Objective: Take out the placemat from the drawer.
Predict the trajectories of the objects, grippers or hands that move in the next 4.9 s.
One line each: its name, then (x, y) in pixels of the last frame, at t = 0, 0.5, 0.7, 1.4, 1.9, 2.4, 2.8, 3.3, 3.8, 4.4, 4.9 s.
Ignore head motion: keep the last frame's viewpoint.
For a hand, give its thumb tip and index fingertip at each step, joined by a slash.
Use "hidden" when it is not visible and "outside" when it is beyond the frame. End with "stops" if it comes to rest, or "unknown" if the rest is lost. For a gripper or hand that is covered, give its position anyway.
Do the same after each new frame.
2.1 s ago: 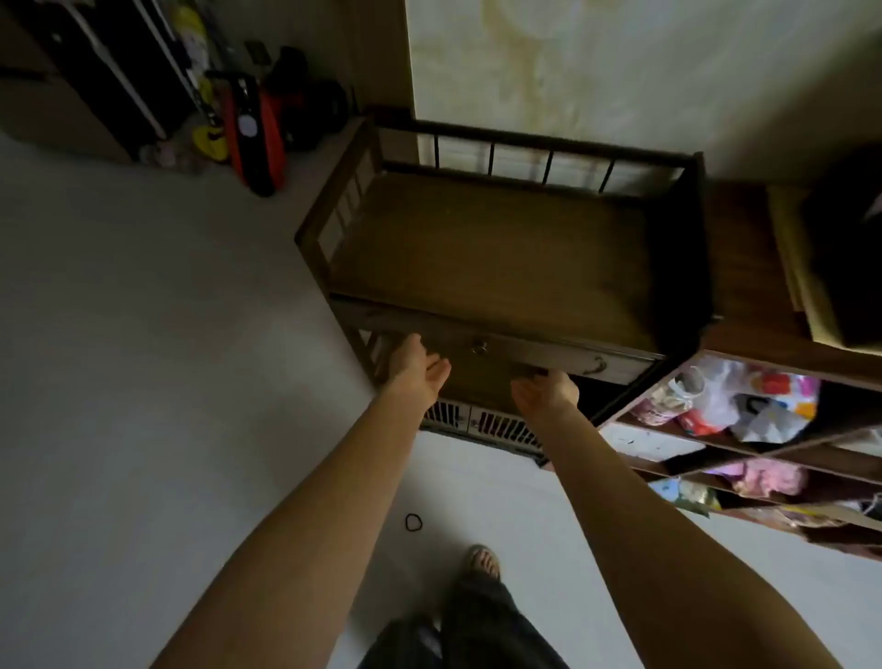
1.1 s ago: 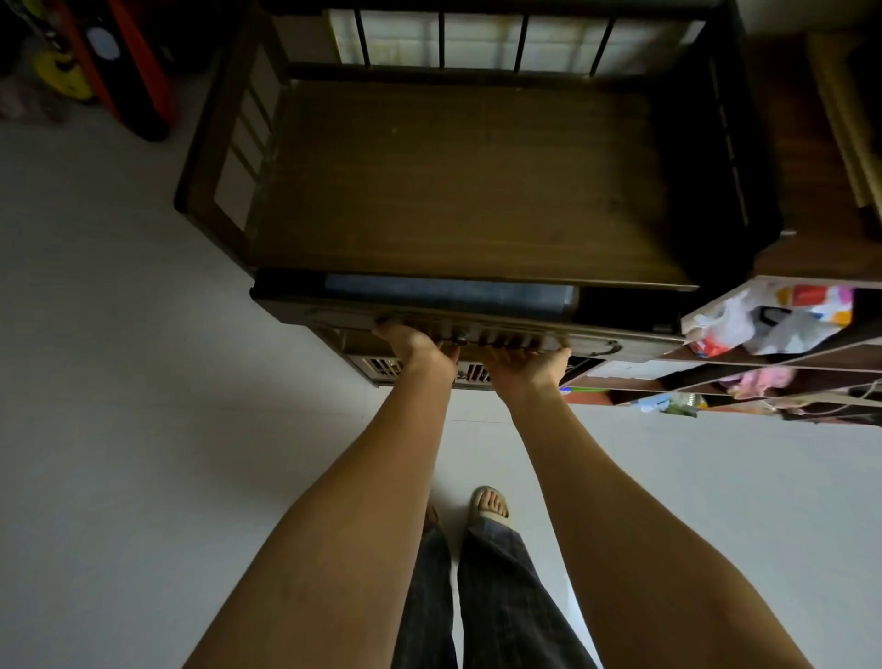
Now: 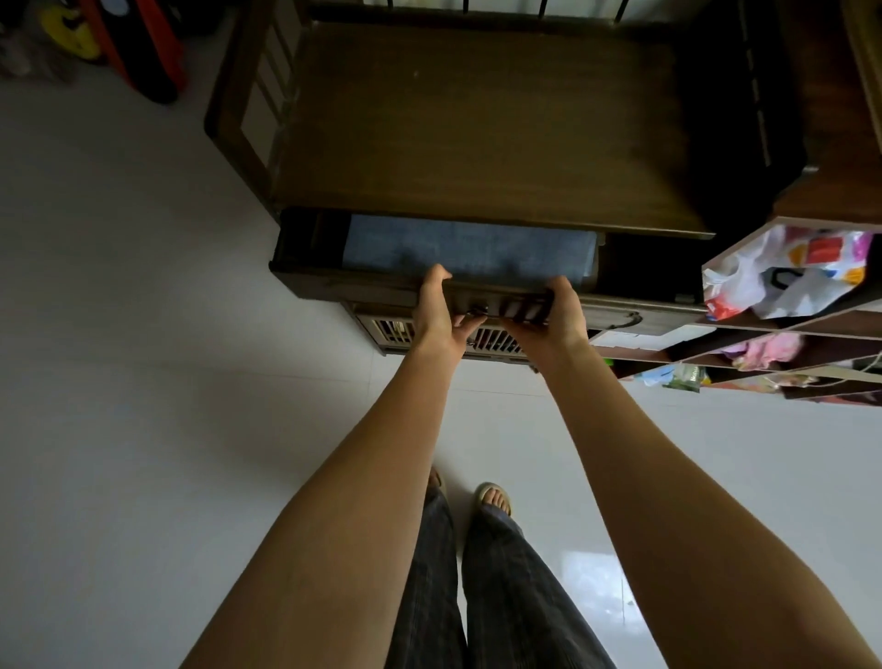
dark wooden drawer: (485, 273) (483, 299) (484, 300) (468, 307) (468, 307) (468, 307) (468, 307) (468, 307) (468, 307) (468, 307) hidden
stack of blue and brown placemats: (470, 250) (470, 250) (470, 250) (472, 287) (474, 290) (483, 285) (488, 280) (497, 338) (619, 465) outside hidden
left hand: (456, 274)/(457, 284) (451, 334)/(455, 333) (455, 351)/(455, 347) (374, 275)/(341, 283) (379, 247)/(358, 277) (365, 226)/(346, 256) (372, 224)/(344, 246) (390, 300)/(344, 323) (492, 402)/(442, 381) outside unknown
right hand: (531, 278)/(531, 287) (529, 340)/(529, 343) (530, 356)/(530, 356) (565, 273)/(613, 287) (553, 259)/(586, 289) (567, 242)/(599, 267) (585, 250)/(616, 269) (623, 320)/(646, 332) (815, 551)/(799, 548) unknown

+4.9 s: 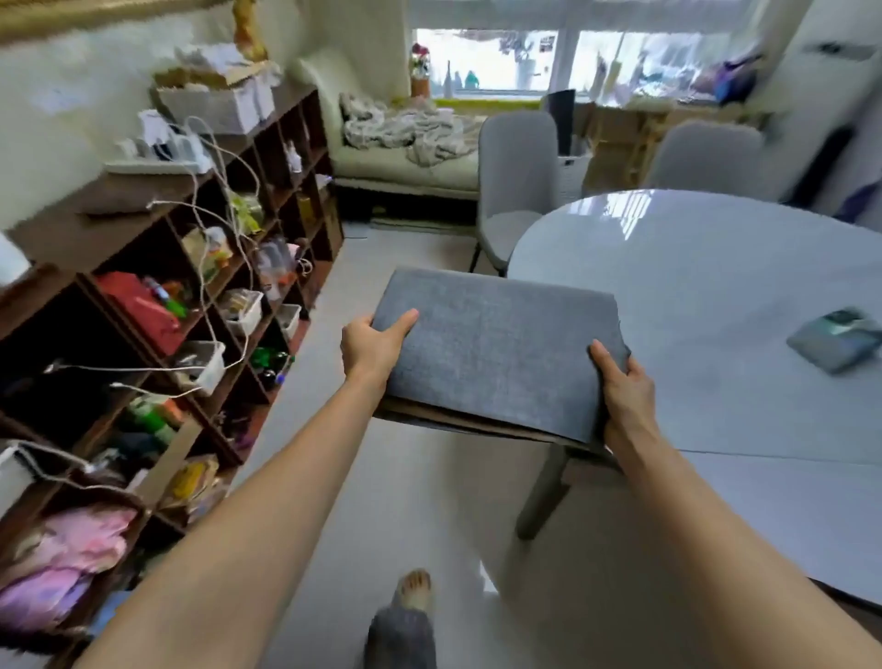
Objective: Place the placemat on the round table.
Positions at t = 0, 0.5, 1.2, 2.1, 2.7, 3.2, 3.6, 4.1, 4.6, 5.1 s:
stack of blue and brown placemats: (496, 356) (664, 306) (640, 293) (616, 273) (611, 273) (607, 274) (611, 302) (610, 291) (611, 248) (616, 273)
left hand: (417, 311)/(399, 320) (614, 253)/(595, 265) (587, 259)/(591, 258) (606, 234)/(597, 243) (599, 237)/(595, 245) (611, 256)/(628, 254) (609, 281)/(632, 278) (596, 249)/(599, 249) (616, 221)/(626, 227) (626, 251)/(643, 267)
right hand: (587, 339)/(590, 341) (753, 318)/(754, 332) (709, 279)/(709, 293) (611, 243)/(643, 254) (585, 259)/(619, 249) (622, 273)/(665, 263) (594, 332)/(624, 347) (590, 265)/(615, 280) (636, 222)/(638, 228) (664, 269)/(669, 273)

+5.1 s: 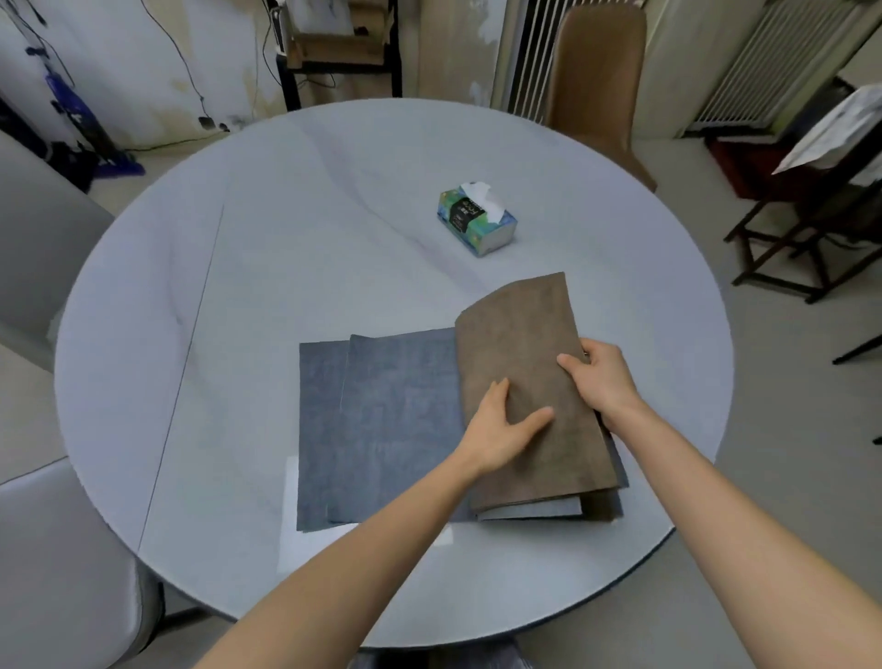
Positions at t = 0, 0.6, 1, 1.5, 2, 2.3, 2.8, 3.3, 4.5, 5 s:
stack of blue and brown placemats: (475, 417) (471, 432) (465, 430) (476, 423) (456, 430) (450, 435) (456, 425) stops
blue-gray placemat: hidden hidden hidden (551, 466) (464, 459) (439, 450) (445, 447) (440, 459) (147, 396) (159, 395)
left hand: (551, 405)/(509, 378) (525, 400)/(487, 385) (514, 533)/(530, 440) (486, 401)/(492, 367) (370, 453)/(375, 446) (389, 498)/(410, 528) (358, 419)/(319, 403) (317, 408)/(320, 428) (53, 284)/(72, 292) (86, 425)/(77, 425)
right hand: (562, 355)/(552, 349) (587, 415)/(600, 390) (554, 438)/(583, 412) (565, 441)/(543, 372) (409, 387)/(369, 356) (442, 437)/(437, 422) (450, 382)/(456, 352) (436, 363)/(450, 365) (226, 336)/(229, 341) (221, 327)/(217, 332)

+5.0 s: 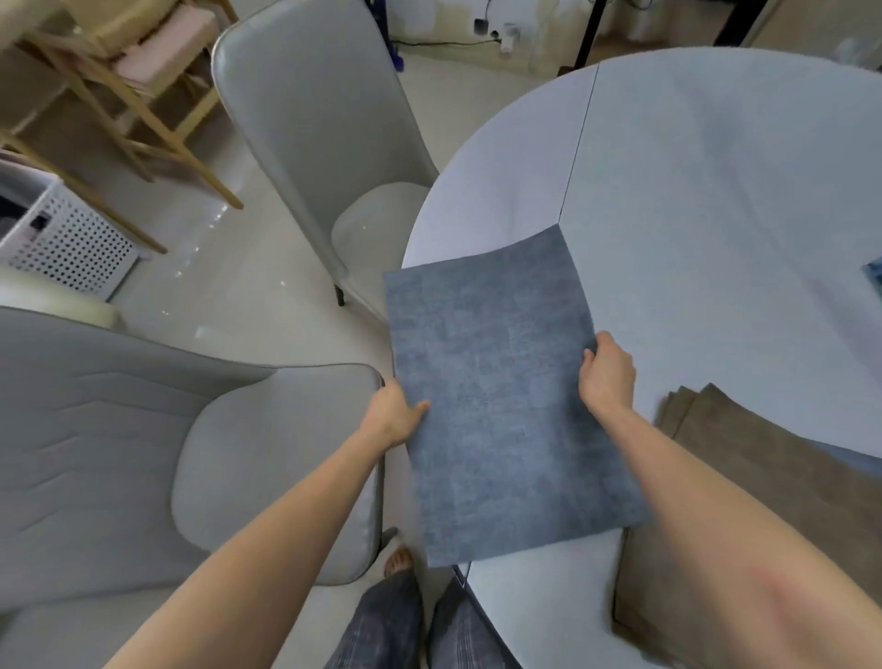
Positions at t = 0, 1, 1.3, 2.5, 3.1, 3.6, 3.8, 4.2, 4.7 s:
blue-gray placemat: (503, 400) (511, 332) (506, 319) (512, 322) (510, 326) (507, 333) (509, 320) stops
left hand: (426, 401)/(406, 387) (438, 317)/(424, 284) (562, 415)/(562, 350) (412, 429)/(404, 434) (471, 319)/(454, 284) (515, 248)/(500, 207) (530, 252)/(511, 202) (529, 251)/(511, 202) (448, 196)/(441, 206)
right hand: (595, 351)/(593, 358) (601, 315)/(605, 329) (601, 414)/(599, 419) (461, 439)/(462, 392) (499, 369)/(509, 331) (553, 226)/(570, 208) (581, 200)/(581, 206) (587, 206)/(594, 202) (598, 201)/(581, 218)

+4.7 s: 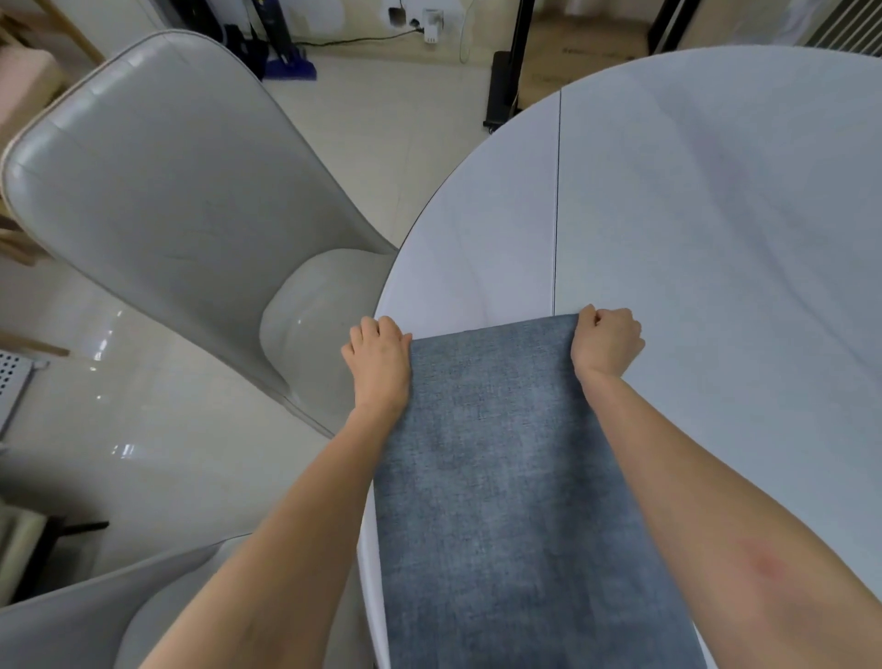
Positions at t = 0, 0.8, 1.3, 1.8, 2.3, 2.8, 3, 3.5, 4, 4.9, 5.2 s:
blue-gray placemat: (510, 490) (510, 525) (513, 532) stops
left hand: (399, 329)/(390, 340) (479, 399)/(450, 350) outside/(793, 634) outside outside outside/(832, 651) (857, 633)/(827, 570) (831, 625)/(818, 626) (874, 616)/(847, 612) outside outside
right hand: (601, 308)/(583, 335) (596, 399)/(605, 376) outside outside outside outside outside outside outside outside outside

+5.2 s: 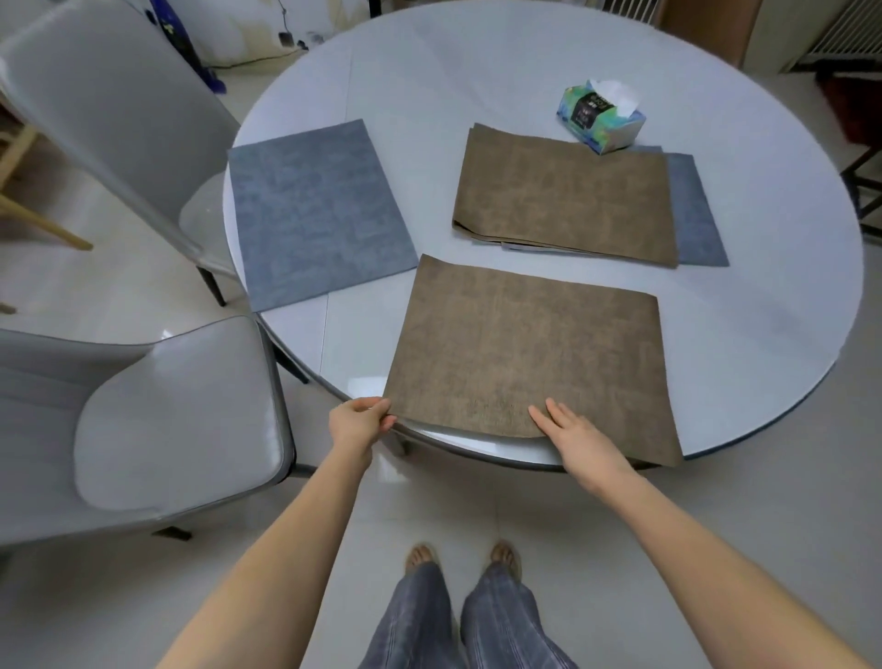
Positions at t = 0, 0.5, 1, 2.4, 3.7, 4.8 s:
left hand: (387, 406)/(387, 406) (375, 404)/(383, 419) (392, 403)/(391, 406) (501, 410)/(463, 366) (401, 380)/(399, 379) (404, 381)/(387, 387)
right hand: (582, 439)/(534, 392) (571, 450)/(535, 402) (547, 436)/(536, 400) (656, 423)/(646, 424) (421, 422)/(440, 382) (416, 407)/(420, 358)

